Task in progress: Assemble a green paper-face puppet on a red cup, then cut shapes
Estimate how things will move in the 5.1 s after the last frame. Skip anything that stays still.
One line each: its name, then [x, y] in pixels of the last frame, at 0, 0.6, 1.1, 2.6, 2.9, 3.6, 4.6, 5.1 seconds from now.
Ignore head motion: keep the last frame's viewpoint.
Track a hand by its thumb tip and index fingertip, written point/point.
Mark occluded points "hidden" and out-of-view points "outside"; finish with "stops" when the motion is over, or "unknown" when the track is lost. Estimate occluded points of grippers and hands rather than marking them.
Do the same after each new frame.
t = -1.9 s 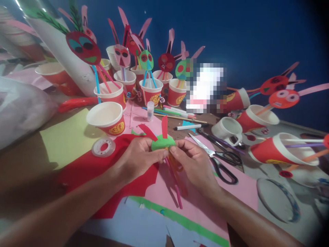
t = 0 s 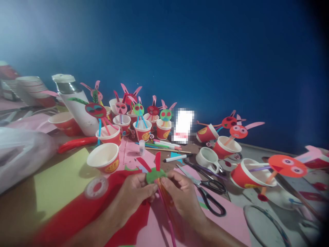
green paper-face puppet with red ears and straws: [156, 178] [155, 177] [160, 174] [165, 168] [160, 168] [159, 161] [150, 165] [143, 164]
left hand: [161, 183]/[158, 188] [160, 185]/[157, 188] [157, 184]/[157, 187] [151, 176]/[151, 185] [150, 172]/[155, 178] [144, 163]/[147, 173] [149, 174]/[152, 177] [148, 165]/[147, 177]
right hand: [162, 178]/[161, 186] [158, 180]/[157, 187] [161, 177]/[159, 183] [165, 171]/[166, 177] [161, 172]/[162, 175] [160, 162]/[158, 165] [158, 168]/[160, 176] [153, 178]/[153, 167]

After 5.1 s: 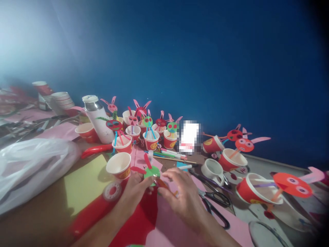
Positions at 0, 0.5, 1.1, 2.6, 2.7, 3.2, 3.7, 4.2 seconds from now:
green paper-face puppet with red ears and straws: [153, 174] [158, 176] [160, 173] [156, 175] [155, 174] [156, 172] [150, 176] [148, 179]
left hand: [156, 175]/[156, 186] [145, 169]/[147, 185] [145, 166]/[154, 176] [159, 180]/[159, 185] [159, 180]/[158, 185] [152, 176]/[151, 182] [157, 177]/[156, 182] [156, 180]/[152, 186]
right hand: [161, 187]/[161, 178] [168, 186]/[163, 184] [166, 179]/[166, 184] [155, 185]/[159, 186] [155, 186]/[158, 187] [153, 189]/[156, 190] [154, 192]/[157, 193] [154, 196]/[155, 197]

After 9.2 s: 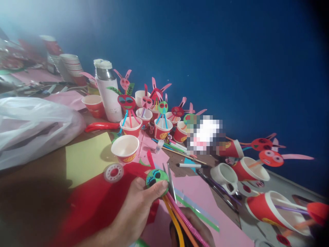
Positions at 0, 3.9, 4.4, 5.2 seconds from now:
left hand: [168, 179]/[173, 175] [172, 183]/[167, 193] [171, 183]/[168, 190] [163, 177]/[161, 186]

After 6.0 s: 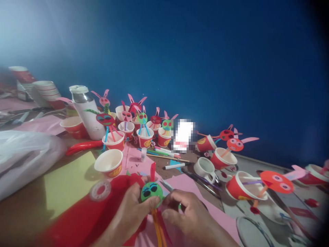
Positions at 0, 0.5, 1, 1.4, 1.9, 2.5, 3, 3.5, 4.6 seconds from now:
green paper-face puppet with red ears and straws: [152, 196] [161, 185] [158, 193] [156, 194] [152, 187] [142, 179] [139, 180] [140, 181] [146, 186]
black-handled scissors: [172, 190] [172, 190] [172, 190] [172, 190] [183, 198] [192, 204] [181, 203] [170, 201] hidden
left hand: [160, 195]/[157, 187] [146, 183]/[148, 180] [163, 198]/[159, 175] [161, 198]/[148, 208] [157, 191]/[149, 196] [145, 178]/[143, 180] [141, 179]/[139, 182] [144, 178]/[143, 183] [150, 182]/[150, 187]
right hand: [163, 213]/[165, 212] [167, 197]/[169, 204] [169, 212]/[162, 220] [169, 204]/[162, 223] [172, 194]/[174, 207] [198, 210]/[185, 200] unknown

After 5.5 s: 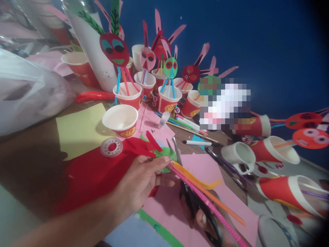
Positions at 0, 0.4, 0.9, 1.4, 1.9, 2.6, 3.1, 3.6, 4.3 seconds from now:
green paper-face puppet with red ears and straws: [166, 160] [166, 160] [165, 159] [166, 159] [166, 160] [166, 160] [164, 154] [176, 183] [198, 210]
black-handled scissors: [186, 184] [186, 184] [186, 181] [186, 178] [186, 175] [192, 176] [210, 165] [203, 166] [237, 187]
left hand: [173, 157]/[171, 163] [172, 157]/[171, 163] [173, 158]/[171, 162] [172, 158]/[169, 161] [172, 159]/[166, 162] [173, 161]/[167, 164] [170, 155]/[165, 160] [185, 185]/[180, 187] [199, 224]/[201, 198]
right hand: [184, 195]/[177, 181] [188, 191]/[181, 180] [187, 192]/[180, 179] [186, 193]/[179, 180] [189, 195]/[180, 183] [195, 205]/[180, 199] [216, 177]/[206, 162] [216, 176]/[209, 175] [212, 246]/[203, 240]

